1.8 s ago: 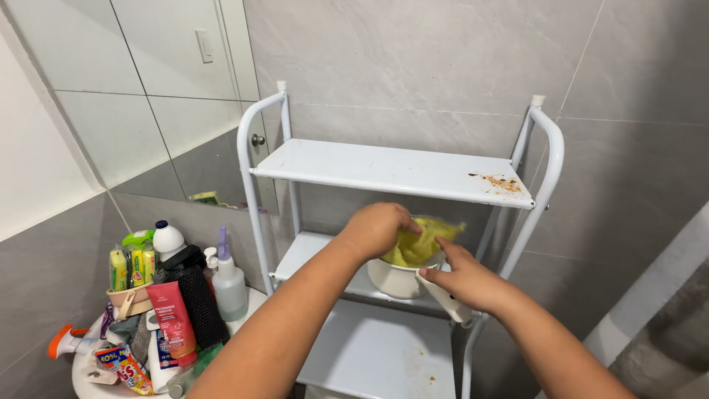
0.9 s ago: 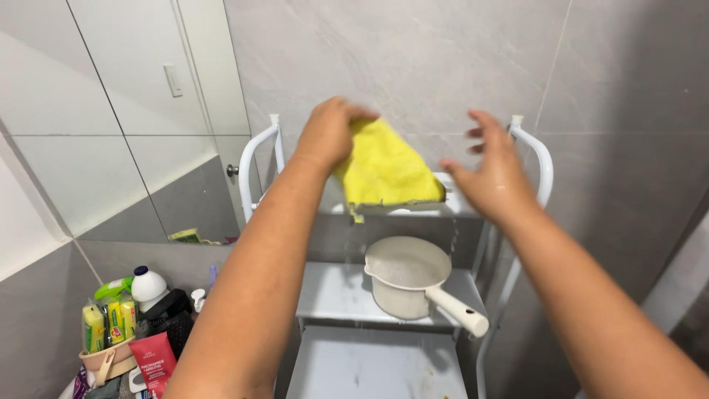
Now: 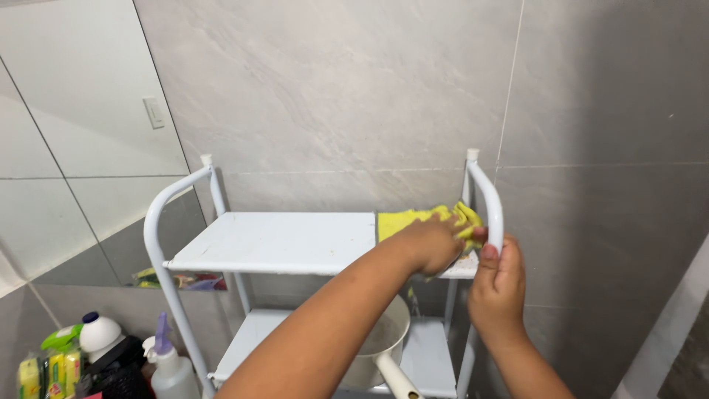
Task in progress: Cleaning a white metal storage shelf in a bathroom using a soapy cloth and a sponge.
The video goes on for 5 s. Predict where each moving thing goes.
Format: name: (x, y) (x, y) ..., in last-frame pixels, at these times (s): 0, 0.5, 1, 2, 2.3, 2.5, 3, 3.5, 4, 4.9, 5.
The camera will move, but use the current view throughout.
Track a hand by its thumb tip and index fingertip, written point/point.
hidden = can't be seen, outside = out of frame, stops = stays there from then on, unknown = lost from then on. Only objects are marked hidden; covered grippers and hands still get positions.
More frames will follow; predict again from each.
yellow cleaning cloth with gray backing: (429, 228) (368, 217) (389, 233) (404, 240) (405, 241) (371, 230) (359, 228) (356, 221) (382, 227) (350, 220) (350, 221)
left hand: (462, 246)/(465, 225) (397, 230)/(393, 211) (405, 246)/(401, 227) (448, 253)/(429, 255) (424, 261)/(447, 257) (420, 250)/(415, 232) (409, 245)/(414, 237) (413, 236)/(423, 226) (423, 249)/(443, 246) (399, 236)/(414, 227) (403, 232)/(409, 221)
right hand: (489, 243)/(480, 234) (484, 247)/(470, 253) (464, 246)/(473, 251) (472, 185)/(445, 159) (469, 186)/(443, 161) (471, 186)/(444, 159) (465, 179)/(448, 156) (469, 181)/(450, 156) stops

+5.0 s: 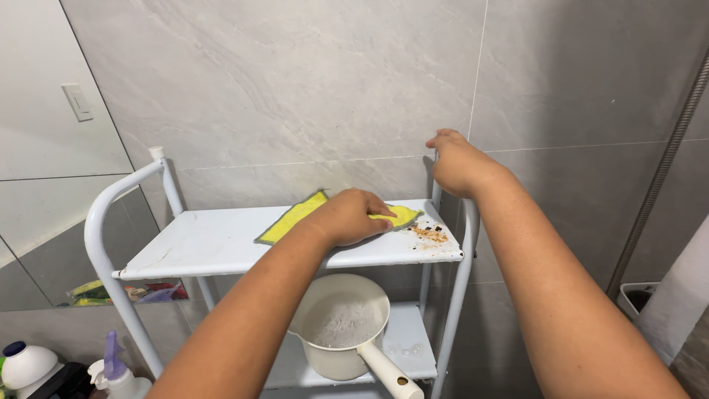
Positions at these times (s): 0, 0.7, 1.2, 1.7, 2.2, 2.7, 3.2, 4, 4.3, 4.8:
yellow cleaning cloth with gray backing: (332, 218) (368, 232) (366, 245) (178, 239) (372, 227) (178, 278) (120, 288) (100, 216) (88, 220) (83, 232)
left hand: (390, 225)/(393, 214) (440, 241)/(438, 234) (443, 270)/(444, 264) (237, 231)/(244, 224) (442, 219)/(441, 208) (254, 254)/(261, 244) (173, 285)/(152, 269) (161, 165)/(158, 168) (153, 156)/(147, 180) (145, 178)/(143, 169)

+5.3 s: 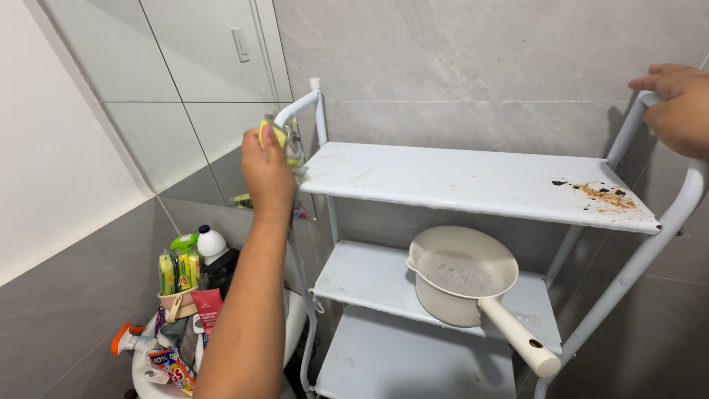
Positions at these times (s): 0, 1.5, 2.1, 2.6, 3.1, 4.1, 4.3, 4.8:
yellow cleaning cloth with gray backing: (277, 140) (327, 105) (380, 159) (551, 197) (354, 183) (692, 200) (687, 139) (697, 145)
left hand: (267, 127)/(274, 136) (355, 64)/(344, 65) (411, 163)/(410, 156) (615, 225)/(620, 206) (379, 200)/(378, 180) outside/(694, 172) (703, 97)/(677, 130) (705, 105)/(692, 125)
right hand: (662, 118)/(635, 88) (655, 122)/(627, 95) (649, 127)/(621, 98) (637, 120)/(613, 91) (637, 117)/(630, 78) (628, 228)/(615, 211) (638, 227)/(623, 203) (645, 227)/(624, 204)

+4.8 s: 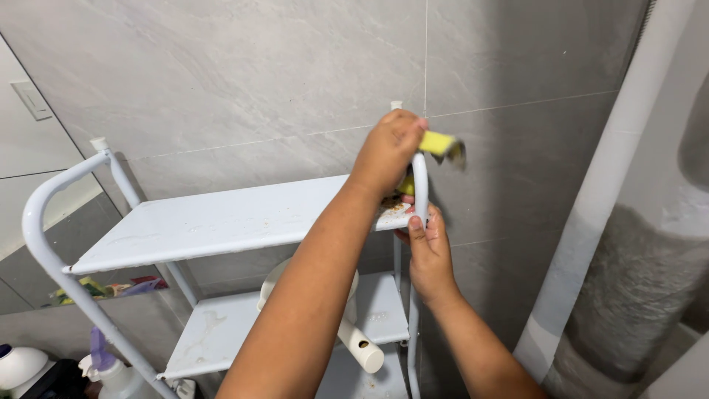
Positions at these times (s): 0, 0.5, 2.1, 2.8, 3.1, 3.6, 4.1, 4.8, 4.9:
yellow cleaning cloth with gray backing: (428, 149) (423, 204) outside (322, 380) (324, 378) (321, 387) (320, 387) (330, 376) (328, 366)
white plastic water dipper: (310, 299) (310, 299) outside (322, 386) stops
left hand: (419, 121)/(423, 134) (431, 229)/(434, 221) outside (326, 394)/(329, 379) outside/(335, 392) (307, 378)/(311, 374) (290, 366)/(300, 359) (309, 367)/(313, 355) (301, 353)/(315, 349)
right hand: (417, 217)/(407, 200) (462, 226)/(429, 207) outside outside outside/(357, 380) (336, 388)/(330, 380) (337, 350)/(328, 346) (344, 353)/(336, 353) (349, 346)/(340, 345)

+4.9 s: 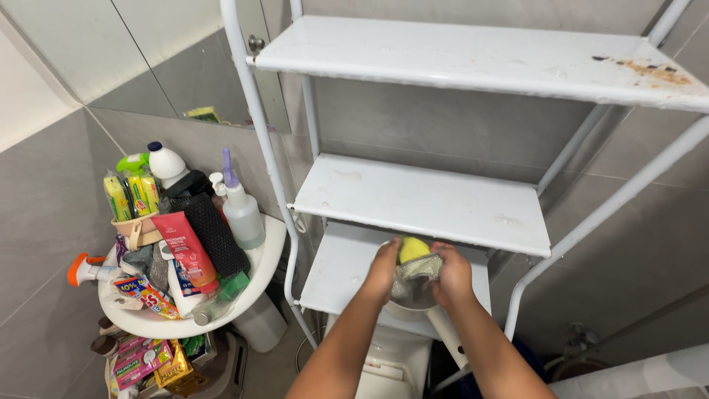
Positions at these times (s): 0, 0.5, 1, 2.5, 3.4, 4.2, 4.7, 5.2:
yellow cleaning cloth with gray backing: (417, 262) (416, 244) (412, 254) (430, 191) (448, 198) (461, 201) (349, 192) (349, 193)
left hand: (394, 241)/(404, 243) (390, 234)/(407, 235) (402, 243)/(407, 248) (391, 180)/(396, 160) (484, 218)/(496, 200) (503, 216)/(495, 190) (391, 207)/(387, 185) (376, 204)/(347, 165)
right hand: (443, 251)/(435, 247) (401, 235)/(418, 236) (417, 241)/(419, 234) (523, 232)/(508, 213) (547, 238)/(551, 228) (540, 245)/(548, 238) (545, 247)/(559, 243) (442, 192)/(454, 173)

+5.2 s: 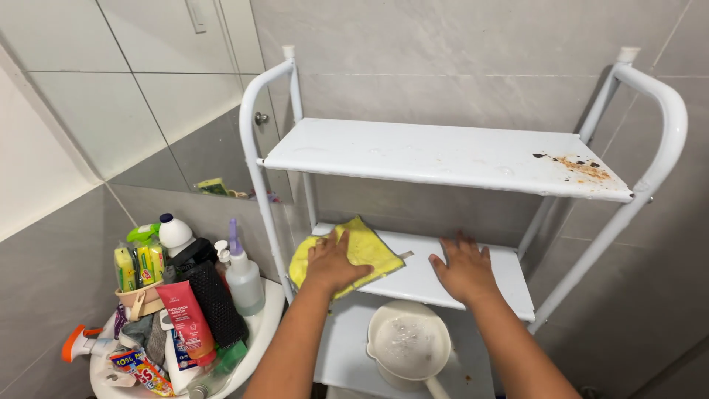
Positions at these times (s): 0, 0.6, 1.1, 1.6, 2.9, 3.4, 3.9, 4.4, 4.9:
yellow cleaning cloth with gray backing: (345, 257) (400, 253) (340, 250) (329, 247) (412, 254) (319, 281) (202, 148) (261, 144) (291, 261)
left hand: (370, 268)/(343, 230) (430, 255)/(410, 233) (373, 249)/(359, 226) (351, 246)/(339, 226) (443, 264)/(440, 244) (314, 291)/(318, 281) (204, 156)/(218, 145) (243, 135)/(251, 136) (277, 259)/(291, 255)
right hand: (433, 255)/(443, 235) (434, 250)/(454, 234) (433, 250)/(453, 234) (438, 247)/(456, 230) (441, 243)/(460, 233) (442, 245)/(458, 229) (377, 258)/(375, 240) (327, 185)/(328, 153) (325, 183)/(321, 152)

